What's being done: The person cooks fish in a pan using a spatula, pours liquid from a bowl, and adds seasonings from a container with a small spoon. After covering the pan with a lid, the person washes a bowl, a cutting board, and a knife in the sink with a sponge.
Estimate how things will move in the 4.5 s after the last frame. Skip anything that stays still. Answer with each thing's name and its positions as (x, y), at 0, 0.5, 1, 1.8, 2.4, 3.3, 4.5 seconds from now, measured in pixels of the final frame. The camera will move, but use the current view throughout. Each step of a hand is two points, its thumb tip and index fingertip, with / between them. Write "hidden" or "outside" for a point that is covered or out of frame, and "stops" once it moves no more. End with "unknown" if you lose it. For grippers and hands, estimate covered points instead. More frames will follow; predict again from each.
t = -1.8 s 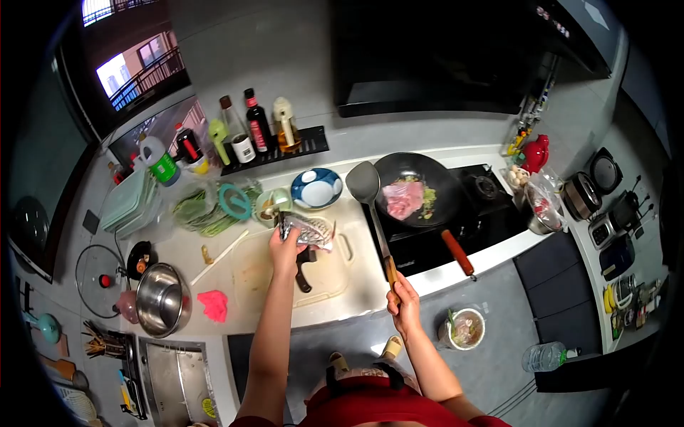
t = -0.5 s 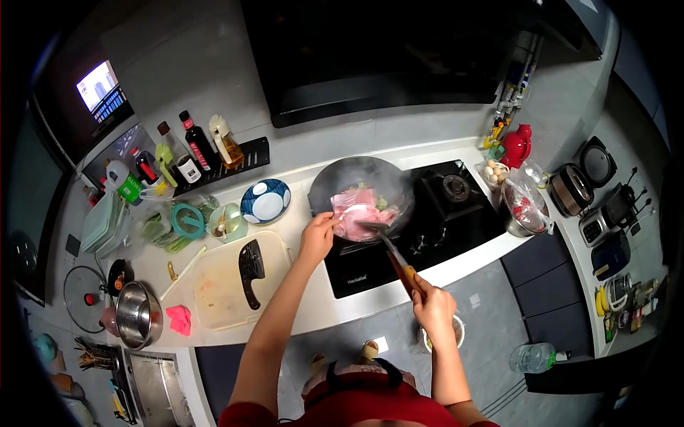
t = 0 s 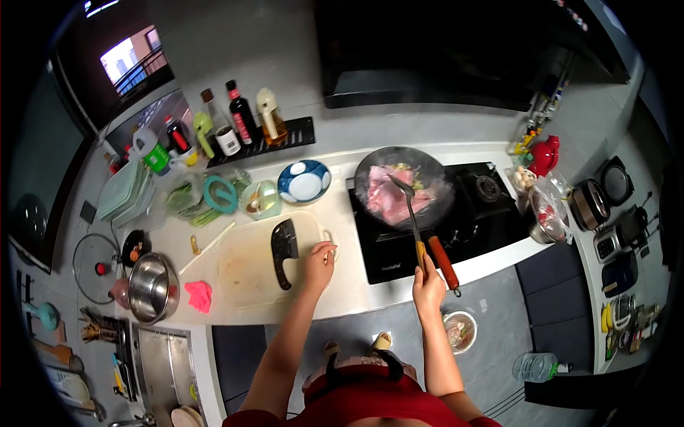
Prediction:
metal spatula with wooden handle: (415, 226) (370, 233) (348, 235) (404, 233) (444, 219) (421, 209) (435, 214)
left hand: (329, 253)/(336, 247) (256, 292)/(253, 287) (247, 286)/(245, 285) (338, 224)/(338, 222) (358, 217)/(359, 208) (348, 238)/(349, 227) (353, 242)/(356, 230)
right hand: (421, 269)/(428, 254) (367, 275)/(377, 261) (343, 284)/(354, 270) (406, 282)/(416, 266) (461, 260)/(460, 245) (435, 245)/(432, 229) (446, 246)/(447, 230)

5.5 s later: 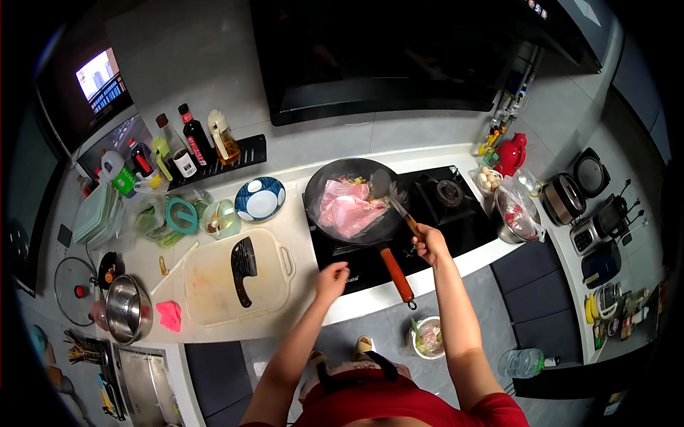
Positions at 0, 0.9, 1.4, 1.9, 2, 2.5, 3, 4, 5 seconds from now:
metal spatula with wooden handle: (399, 207) (413, 207) (402, 206) (407, 214) (411, 212) (403, 215) (399, 211) (401, 214) (404, 206)
left hand: (346, 269)/(345, 264) (382, 280)/(377, 278) (376, 285)/(370, 277) stops
right hand: (420, 225)/(414, 225) (438, 213)/(435, 220) (417, 212)/(417, 215) (425, 222)/(425, 226) (430, 223)/(430, 228) (418, 235)/(414, 231) (421, 224)/(418, 226) (421, 232)/(416, 233) (431, 224)/(429, 211)

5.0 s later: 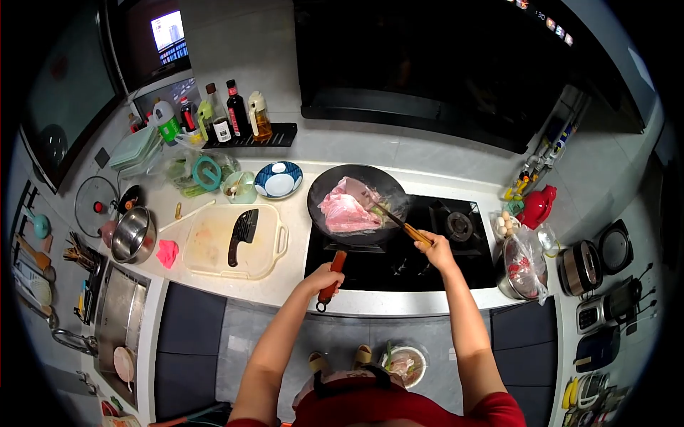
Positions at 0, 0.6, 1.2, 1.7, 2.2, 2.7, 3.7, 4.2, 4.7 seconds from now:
metal spatula with wooden handle: (395, 219) (399, 219) (393, 251) (393, 253) (385, 251) (369, 246) (378, 250) (395, 244) (360, 227)
large raw fish piece: (348, 216) (348, 216) (348, 216) (348, 216) (348, 216) (348, 216) (353, 199) (358, 205) (334, 201)
right hand: (416, 243)/(419, 231) (435, 238)/(436, 226) (425, 276)/(421, 261) (413, 279)/(411, 274) (411, 255)/(400, 262) (387, 264)/(382, 270) (393, 277)/(387, 283) (412, 277)/(407, 274) (377, 256)/(382, 250)

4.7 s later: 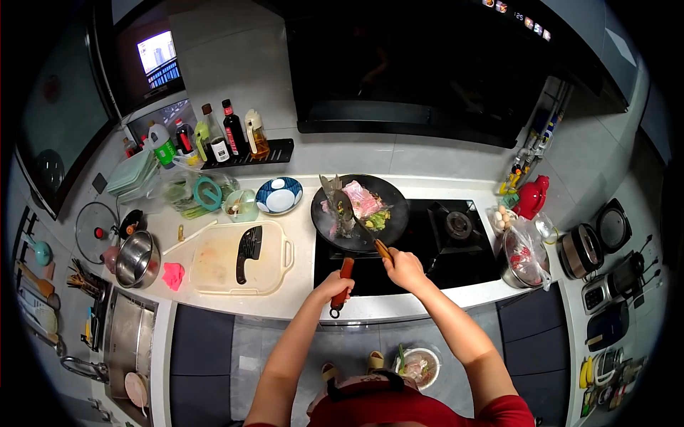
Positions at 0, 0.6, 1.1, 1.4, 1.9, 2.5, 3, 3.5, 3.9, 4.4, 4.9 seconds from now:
metal spatula with wooden handle: (367, 233) (369, 237) (372, 228) (392, 237) (384, 231) (417, 243) (411, 225) (412, 209) (392, 210) (403, 239) (397, 237)
large raw fish piece: (338, 210) (338, 213) (342, 218) (351, 226) (354, 230) stops
raw pink fish piece: (361, 199) (361, 199) (361, 199) (361, 199) (361, 199) (361, 199) (361, 199) (361, 199) (352, 195) (343, 213) (338, 209)
left hand: (353, 286)/(349, 282) (353, 286)/(350, 281) (352, 287)/(349, 281) (352, 287)/(350, 282) (353, 286)/(350, 282) (353, 287)/(350, 281) (352, 287)/(349, 281) (320, 281)/(321, 274) stops
right hand: (386, 259)/(390, 253) (397, 270)/(395, 255) (397, 248)/(391, 240) (420, 263)/(415, 253) (410, 256)/(405, 246) (447, 272)/(441, 261) (429, 249)/(432, 237) (443, 217)/(439, 219) (415, 223)/(414, 216) (434, 264)/(433, 251) (423, 264)/(423, 250)

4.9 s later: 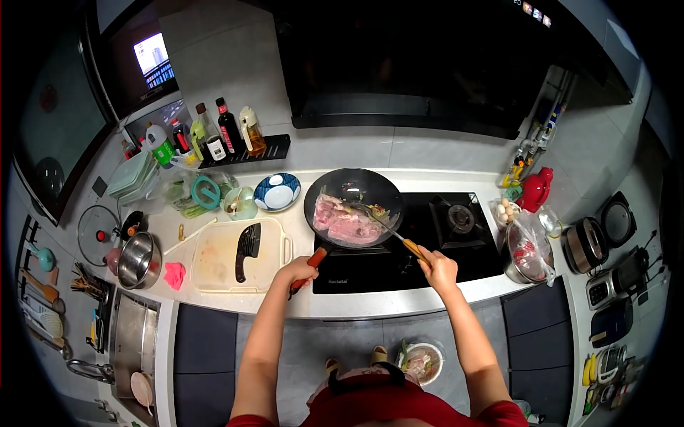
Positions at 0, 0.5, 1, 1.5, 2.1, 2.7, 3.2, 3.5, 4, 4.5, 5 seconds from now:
metal spatula with wooden handle: (394, 234) (390, 226) (367, 226) (378, 214) (396, 227) (394, 246) (382, 237) (377, 231) (382, 235) stops
left hand: (315, 277)/(316, 271) (315, 277)/(315, 272) (321, 277)/(320, 273) (328, 279)/(327, 275) (334, 278)/(330, 274) (339, 280)/(336, 273) (340, 258)/(337, 272) (308, 257)/(313, 255) (250, 236)/(256, 235) (270, 210)/(273, 208) (267, 210)/(263, 203)
right hand: (422, 262)/(422, 247) (408, 250)/(406, 235) (400, 258)/(389, 242) (400, 245)/(393, 231) (410, 259)/(411, 245) (408, 276)/(409, 265) (392, 271)/(395, 256) (366, 256)/(369, 242) (254, 239)/(255, 238) (270, 230)/(273, 226) (272, 232)/(276, 227)

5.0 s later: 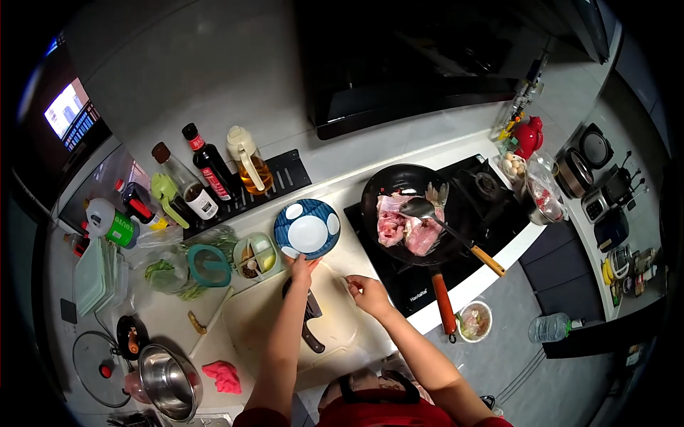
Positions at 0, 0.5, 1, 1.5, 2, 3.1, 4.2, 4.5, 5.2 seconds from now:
blue and white patterned bowl: (307, 230) (323, 260) (344, 292) (339, 310) (357, 288) (377, 246) (394, 223) (391, 221) (370, 261)
left hand: (305, 255)/(290, 246) (322, 290)/(302, 280) (348, 319)/(327, 313) (344, 332)/(325, 328) (359, 320)/(336, 308) (364, 269)/(346, 256) (380, 247)/(366, 224) (374, 250)/(355, 231) (365, 296)/(345, 286)
right hand: (352, 287)/(349, 279) (399, 297)/(396, 288) (443, 314)/(445, 294) (446, 311)/(450, 291) (447, 303)/(453, 284) unknown

